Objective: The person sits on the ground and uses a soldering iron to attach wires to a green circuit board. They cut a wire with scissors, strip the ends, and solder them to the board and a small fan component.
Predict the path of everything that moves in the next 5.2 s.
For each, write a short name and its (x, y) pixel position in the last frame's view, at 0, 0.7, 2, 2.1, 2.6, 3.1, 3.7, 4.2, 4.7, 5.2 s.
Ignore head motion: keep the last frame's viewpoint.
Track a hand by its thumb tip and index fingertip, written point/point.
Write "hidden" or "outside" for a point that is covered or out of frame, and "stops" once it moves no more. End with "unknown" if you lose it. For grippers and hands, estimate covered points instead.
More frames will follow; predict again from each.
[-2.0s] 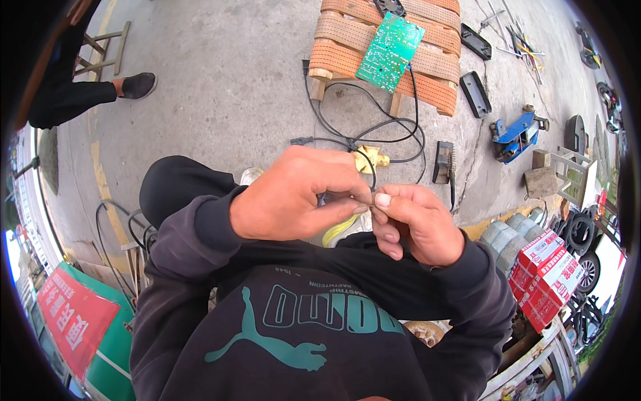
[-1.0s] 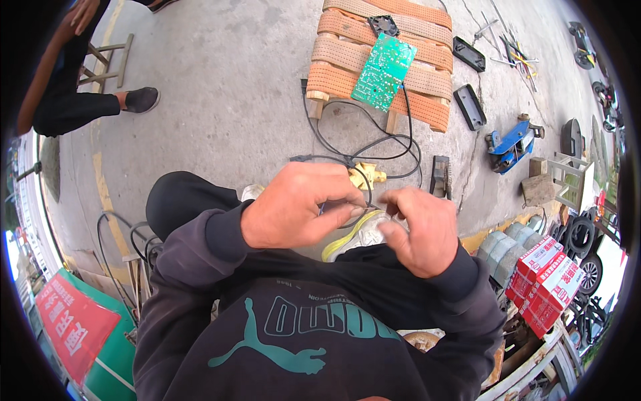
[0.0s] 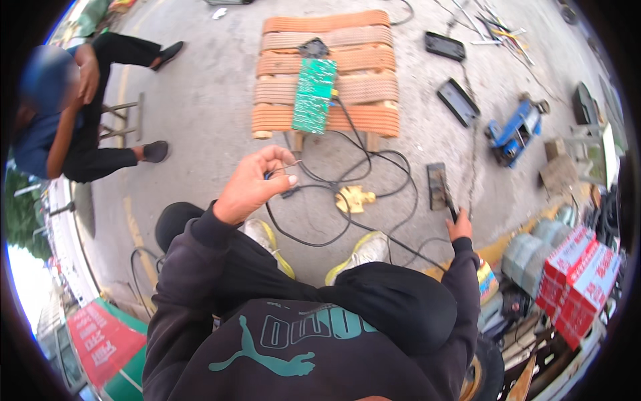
green circuit board: (314, 95) (314, 95) (328, 95) stops
soldering iron: (450, 203) (479, 244) (371, 204) (370, 205) (369, 203) (362, 203) (358, 203) stops
black cable with stripped wire ends: (301, 242) (292, 233) (296, 214) stops
left hand: (288, 176)/(286, 167) (284, 129)/(285, 129) (317, 139)/(314, 140) (317, 140)/(315, 141) (317, 140)/(315, 144) (317, 139)/(317, 143) stops
right hand: (445, 218)/(458, 204) (472, 260)/(474, 257) (369, 231)/(381, 214) (368, 231)/(379, 214) (364, 226)/(378, 208) (353, 226)/(367, 210) (351, 227)/(361, 214) stops

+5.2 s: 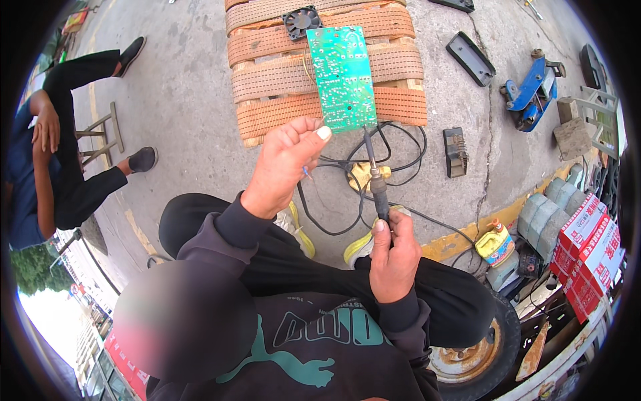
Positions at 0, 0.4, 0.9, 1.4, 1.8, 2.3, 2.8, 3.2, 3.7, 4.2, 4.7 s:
soldering iron: (378, 186) (376, 186) (384, 183) (387, 181) (391, 180) (391, 179) (391, 179) (391, 180) (398, 175) (412, 181) (402, 174)
right hand: (379, 224)/(386, 214) (380, 224)/(379, 218) (385, 223)/(398, 207) (391, 219)/(404, 203) (397, 218)/(410, 201) (400, 216)/(410, 199) (401, 217)/(411, 199) (400, 219)/(411, 202) (416, 217)/(424, 197) (432, 222)/(442, 204) (421, 216)/(430, 196)

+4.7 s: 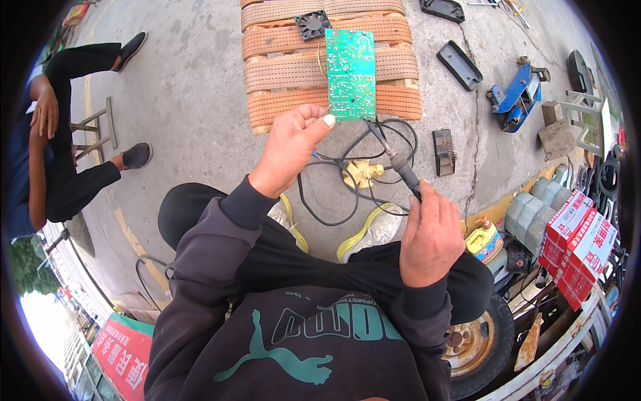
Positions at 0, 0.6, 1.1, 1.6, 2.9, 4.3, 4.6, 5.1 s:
soldering iron: (400, 163) (399, 163) (403, 150) (407, 142) (390, 163) stops
right hand: (417, 202)/(426, 183) (418, 203)/(424, 183) (433, 186)/(436, 164) (441, 172)/(440, 151) (406, 193)/(413, 174) (399, 200)/(406, 184) stops

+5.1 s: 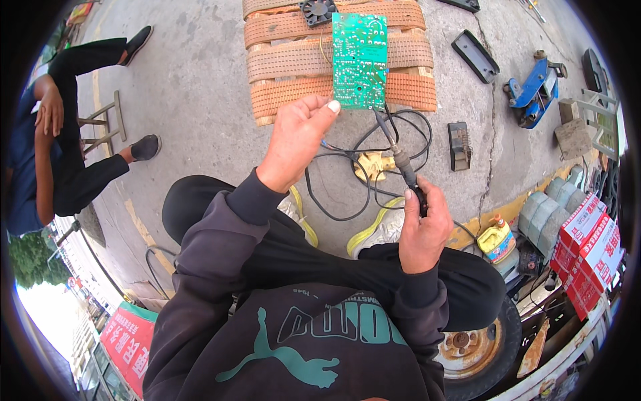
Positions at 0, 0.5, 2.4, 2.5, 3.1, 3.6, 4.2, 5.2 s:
soldering iron: (402, 161) (402, 161) (408, 160) (408, 160) (408, 160) (422, 153) (419, 155) (417, 158)
right hand: (411, 197)/(420, 180) (411, 193)/(421, 180) (419, 197)/(428, 178) (419, 197)/(428, 179) (418, 197)/(427, 179) (442, 190)/(447, 172) (440, 194)/(443, 173) (430, 198)/(438, 181)

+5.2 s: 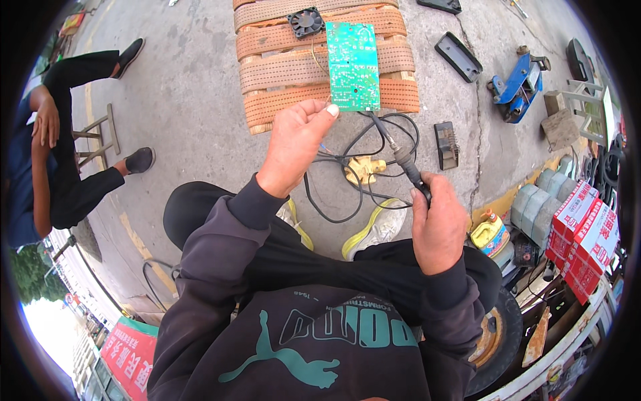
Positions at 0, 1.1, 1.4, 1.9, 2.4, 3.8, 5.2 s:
green circuit board: (354, 66) (361, 45) (340, 60) (338, 51) (339, 49) (351, 58) (357, 62)
soldering iron: (404, 158) (438, 141) (425, 133) (451, 93) (432, 79) (427, 86) (428, 90)
black cable with stripped wire ends: (324, 217) (314, 181) (294, 171) (291, 148) (294, 141) (301, 147) (299, 156)
left hand: (337, 107)/(340, 115) (338, 51)/(344, 39) (333, 29)/(323, 28) (330, 16)/(328, 21) (332, 24)/(327, 29) (347, 34)/(341, 35) (352, 44)/(350, 37)
right hand: (418, 196)/(425, 179) (432, 190)/(444, 171) (422, 189)/(433, 169) (462, 150)/(457, 127) (460, 137)/(467, 105) (460, 135)/(461, 105) (455, 137)/(461, 106)

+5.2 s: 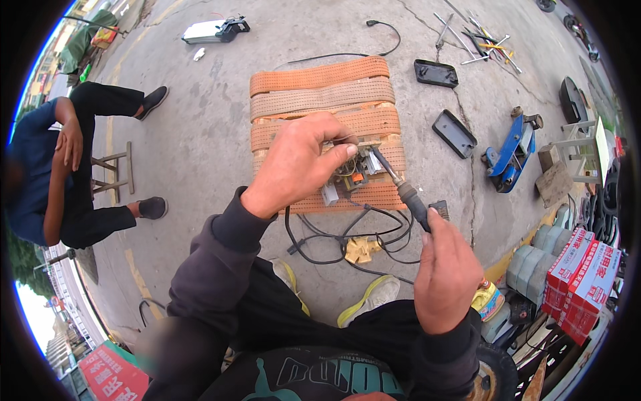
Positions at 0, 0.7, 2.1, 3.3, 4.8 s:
green circuit board: (352, 168) (352, 171) (348, 165) (338, 154) (339, 165)
soldering iron: (410, 195) (408, 196) (409, 206) (399, 182) (423, 203)
left hand: (349, 151)/(347, 143) (352, 152)/(349, 145) (348, 138)/(343, 132) (338, 123)/(335, 120) (332, 142)/(327, 134)
right hand: (432, 235)/(437, 209) (425, 240)/(428, 212) (429, 233)/(415, 213) (412, 214)/(419, 196) (439, 239)/(441, 222)

